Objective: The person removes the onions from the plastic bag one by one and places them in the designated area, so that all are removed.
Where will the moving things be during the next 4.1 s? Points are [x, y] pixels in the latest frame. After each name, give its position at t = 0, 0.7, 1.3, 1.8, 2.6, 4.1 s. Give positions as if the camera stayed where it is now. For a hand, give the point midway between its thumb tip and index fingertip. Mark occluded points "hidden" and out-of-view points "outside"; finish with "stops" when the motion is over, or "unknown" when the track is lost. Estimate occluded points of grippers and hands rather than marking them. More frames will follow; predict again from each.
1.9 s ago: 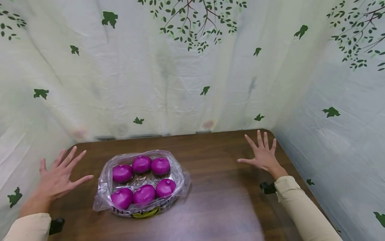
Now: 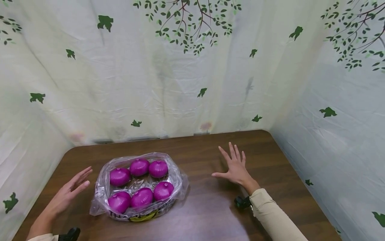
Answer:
left hand: [85, 173] [90, 180] [94, 184] [96, 187] stops
right hand: [211, 160] [200, 162] [191, 167] [185, 168] [174, 171] [158, 184]

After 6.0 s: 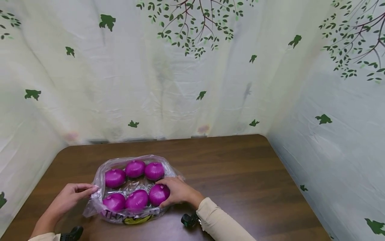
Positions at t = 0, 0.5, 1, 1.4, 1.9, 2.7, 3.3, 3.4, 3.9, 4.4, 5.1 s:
purple onion: [159, 195] [160, 194] [160, 190] [162, 186] [163, 181] [171, 176] [178, 172] [180, 171] [187, 164] [193, 161] [196, 156]
right hand: [152, 195] [153, 193] [153, 189] [154, 185] [157, 181] [164, 175] [172, 172] [173, 171] [181, 165] [186, 160] [189, 156]

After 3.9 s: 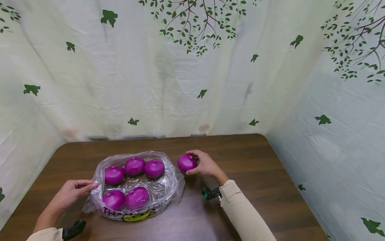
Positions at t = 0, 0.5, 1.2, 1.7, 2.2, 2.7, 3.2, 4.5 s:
purple onion: [187, 163] [193, 159] [196, 154] [199, 153] stops
right hand: [181, 163] [186, 159] [189, 154] [192, 153] [194, 153] [194, 152] [195, 151] [191, 146]

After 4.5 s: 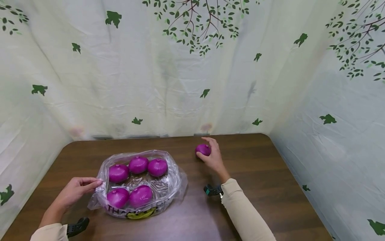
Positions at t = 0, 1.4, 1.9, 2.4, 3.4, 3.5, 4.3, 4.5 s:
purple onion: [141, 195] [141, 195] [141, 195] [141, 195] [140, 196] [140, 196] [146, 189] [149, 187]
right hand: [194, 145] [155, 175] [146, 181] [137, 188] [133, 196] [133, 196] [139, 190] [142, 188]

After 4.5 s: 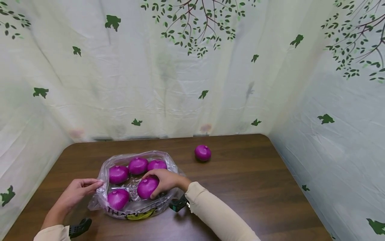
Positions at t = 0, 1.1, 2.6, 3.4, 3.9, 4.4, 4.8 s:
purple onion: [148, 187] [161, 178] [191, 165] [205, 162] [213, 158] [219, 156] [223, 153]
right hand: [141, 189] [155, 179] [183, 165] [198, 162] [206, 158] [212, 155] [216, 153]

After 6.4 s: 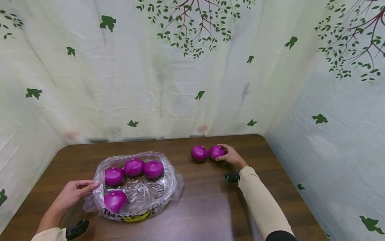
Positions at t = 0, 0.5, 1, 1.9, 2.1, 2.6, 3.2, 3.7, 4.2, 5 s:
right hand: [211, 152] [210, 152] [211, 151] [204, 147] [201, 147] [189, 148] [171, 156] [157, 163] [145, 171] [125, 185]

